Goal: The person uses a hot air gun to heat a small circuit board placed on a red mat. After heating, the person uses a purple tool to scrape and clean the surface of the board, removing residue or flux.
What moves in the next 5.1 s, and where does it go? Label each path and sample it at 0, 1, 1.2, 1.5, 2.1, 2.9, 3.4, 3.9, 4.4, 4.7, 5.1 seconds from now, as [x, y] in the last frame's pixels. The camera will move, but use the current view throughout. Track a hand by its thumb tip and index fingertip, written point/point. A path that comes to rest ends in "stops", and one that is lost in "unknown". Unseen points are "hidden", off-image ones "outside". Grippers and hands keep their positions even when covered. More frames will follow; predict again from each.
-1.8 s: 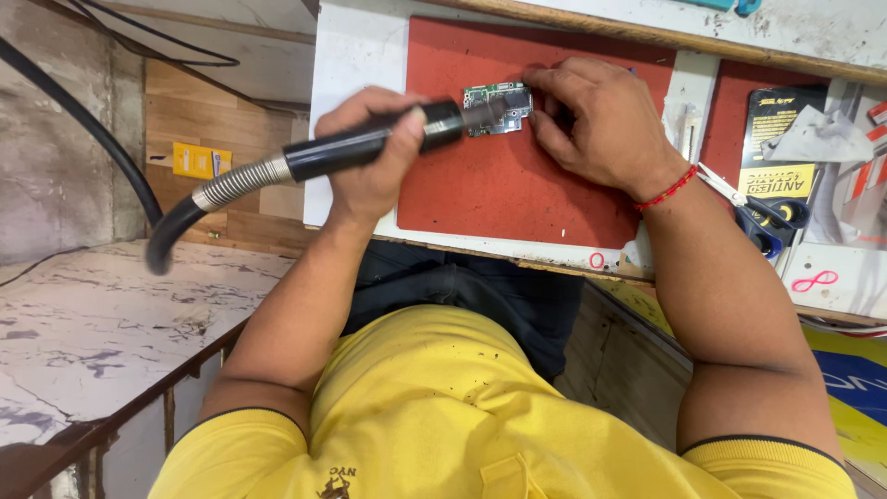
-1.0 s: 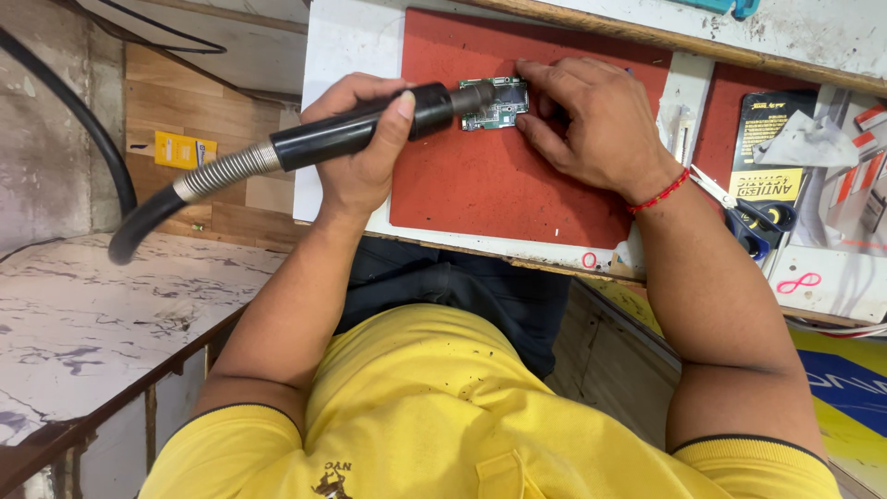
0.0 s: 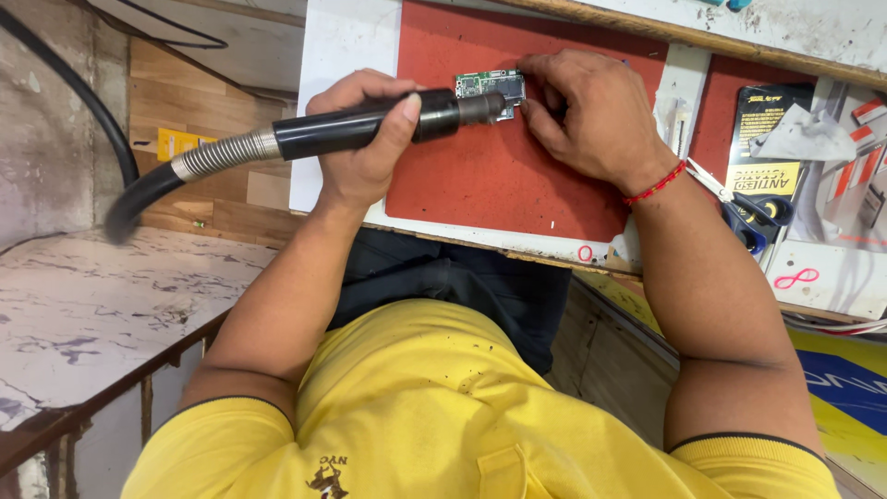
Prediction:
black hot air gun: [366, 125] [363, 128] [354, 127] [373, 118] [379, 115] [379, 121] [374, 127] [381, 123] [374, 75] [379, 113] [357, 105]
left hand: [414, 103]/[411, 92] [406, 102]/[408, 92] [384, 105]/[384, 92] [414, 105]/[416, 93] [419, 83]/[417, 76] [415, 102]/[410, 94] [415, 105]/[418, 90] [419, 102]/[420, 91] [411, 41]/[405, 40] [417, 89]/[420, 76] [388, 70]/[389, 60]
right hand: [530, 103]/[521, 66] [533, 102]/[528, 70] [550, 95]/[540, 59] [547, 102]/[541, 65] [552, 85]/[545, 41] [550, 89]/[545, 52] [537, 101]/[533, 70] [542, 100]/[536, 65] [529, 33]/[537, 11] [545, 85]/[537, 50] [547, 89]/[540, 56]

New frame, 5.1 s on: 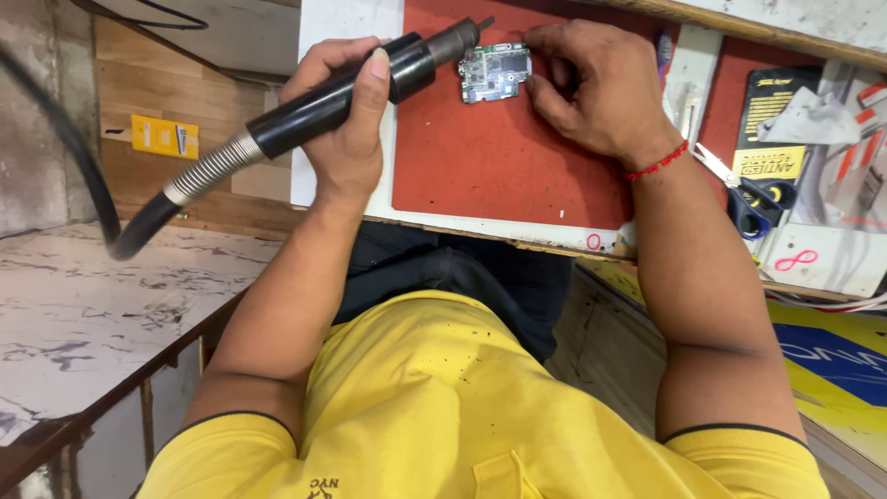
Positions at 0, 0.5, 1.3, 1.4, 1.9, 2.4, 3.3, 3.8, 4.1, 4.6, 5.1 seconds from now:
black hot air gun: [344, 98] [368, 112] [362, 124] [353, 107] [378, 111] [372, 121] [354, 101] [374, 96] [374, 114] [361, 113] [358, 106]
left hand: [377, 62]/[377, 51] [417, 90]/[412, 78] [413, 94]/[406, 84] [395, 79]/[388, 66] [428, 91]/[423, 78] [421, 100]/[418, 83] [397, 69]/[391, 61] [421, 78]/[417, 70] [422, 92]/[419, 80] [408, 88]/[405, 79] [404, 79]/[403, 69]
right hand: [540, 83]/[533, 48] [542, 84]/[532, 48] [540, 79]/[532, 42] [539, 81]/[531, 46] [532, 80]/[528, 37] [536, 83]/[533, 37] [529, 425]/[525, 391] [589, 409]/[583, 353] [623, 365]/[607, 292] [548, 76]/[541, 9] [534, 88]/[526, 42]

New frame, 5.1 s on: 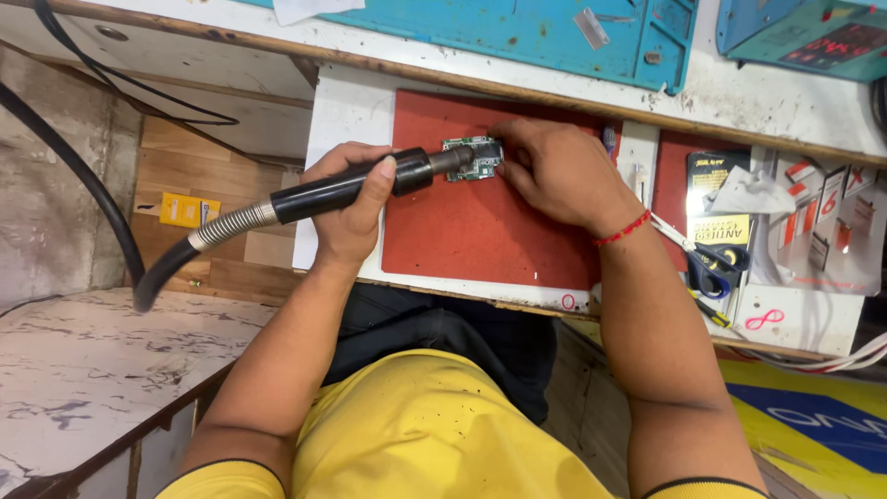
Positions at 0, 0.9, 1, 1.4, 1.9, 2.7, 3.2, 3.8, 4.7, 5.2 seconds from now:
black hot air gun: [352, 187] [352, 180] [356, 189] [362, 189] [368, 198] [339, 185] stops
left hand: [390, 166]/[390, 157] [386, 156]/[382, 148] [396, 170]/[394, 161] [399, 169]/[398, 163] [408, 179]/[406, 171] [369, 153]/[363, 151] [373, 160]/[369, 151] [384, 166]/[380, 158] stops

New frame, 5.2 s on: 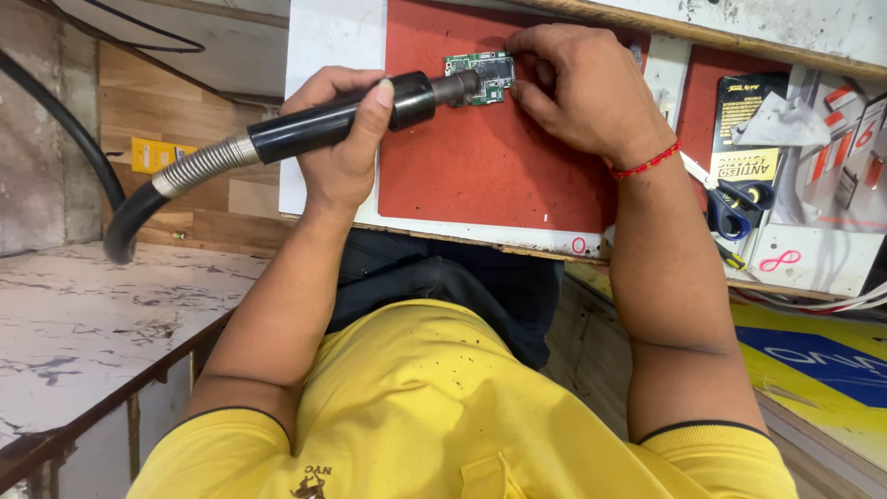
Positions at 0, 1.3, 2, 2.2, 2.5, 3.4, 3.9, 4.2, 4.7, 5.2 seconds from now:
black hot air gun: [344, 119] [349, 114] [353, 116] [353, 119] [369, 124] [347, 117] [352, 117] [362, 128] [360, 127] [349, 120]
left hand: [388, 93]/[382, 84] [392, 92]/[386, 81] [388, 90]/[386, 83] [393, 90]/[393, 85] [408, 100]/[406, 96] [389, 90]/[390, 91] [395, 94]/[392, 93] [399, 98]/[395, 94] [400, 97]/[395, 91] [384, 83]/[384, 79]

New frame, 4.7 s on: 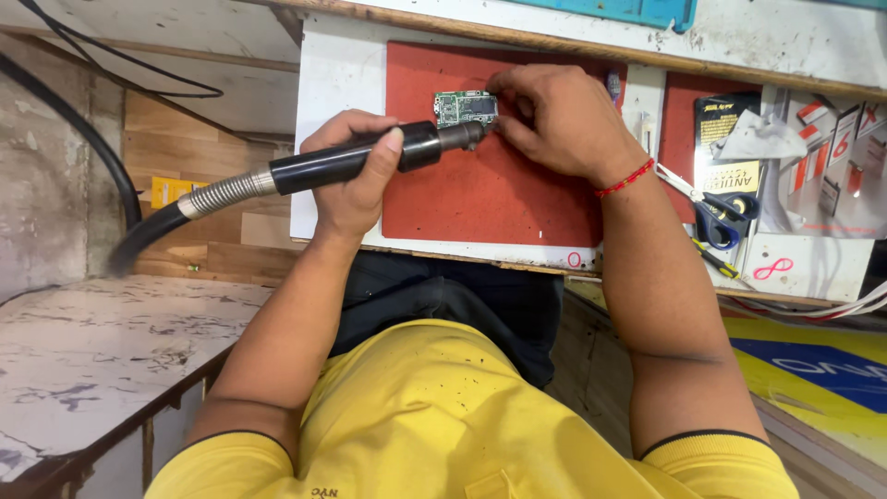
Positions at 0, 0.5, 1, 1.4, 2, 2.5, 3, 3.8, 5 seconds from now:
black hot air gun: [355, 158] [345, 152] [348, 162] [344, 162] [346, 162] [357, 171] [345, 164] [341, 156] [328, 151]
left hand: [390, 130]/[386, 125] [376, 119]/[375, 115] [383, 137]/[383, 133] [380, 132]/[379, 126] [379, 132]/[376, 129] [394, 142]/[390, 136] [384, 135]/[380, 129] [381, 135]/[378, 125] [368, 123]/[368, 114]

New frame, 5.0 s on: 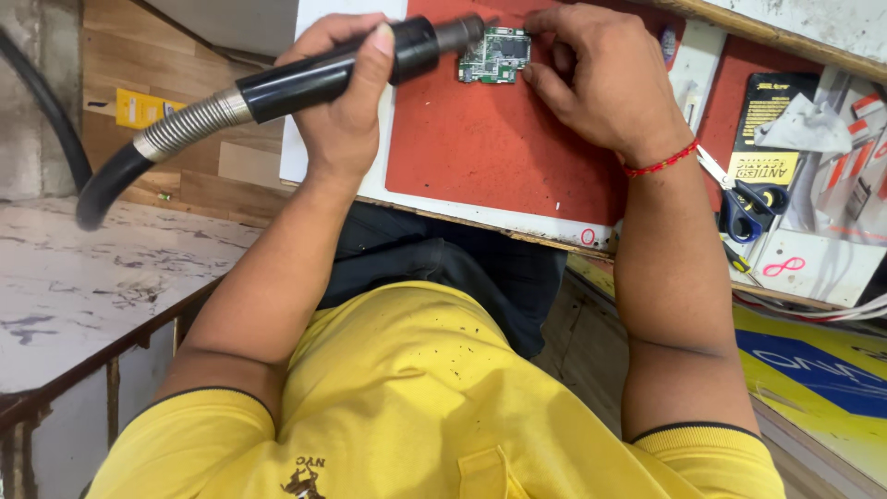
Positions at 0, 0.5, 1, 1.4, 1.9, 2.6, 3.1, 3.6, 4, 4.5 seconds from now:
black hot air gun: [340, 72] [337, 72] [346, 75] [345, 79] [337, 72] [350, 68] [356, 83] stops
left hand: [390, 41]/[390, 32] [388, 39]/[390, 37] [400, 52]/[401, 50] [398, 54]/[399, 51] [391, 46]/[390, 43] [403, 45]/[400, 39] stops

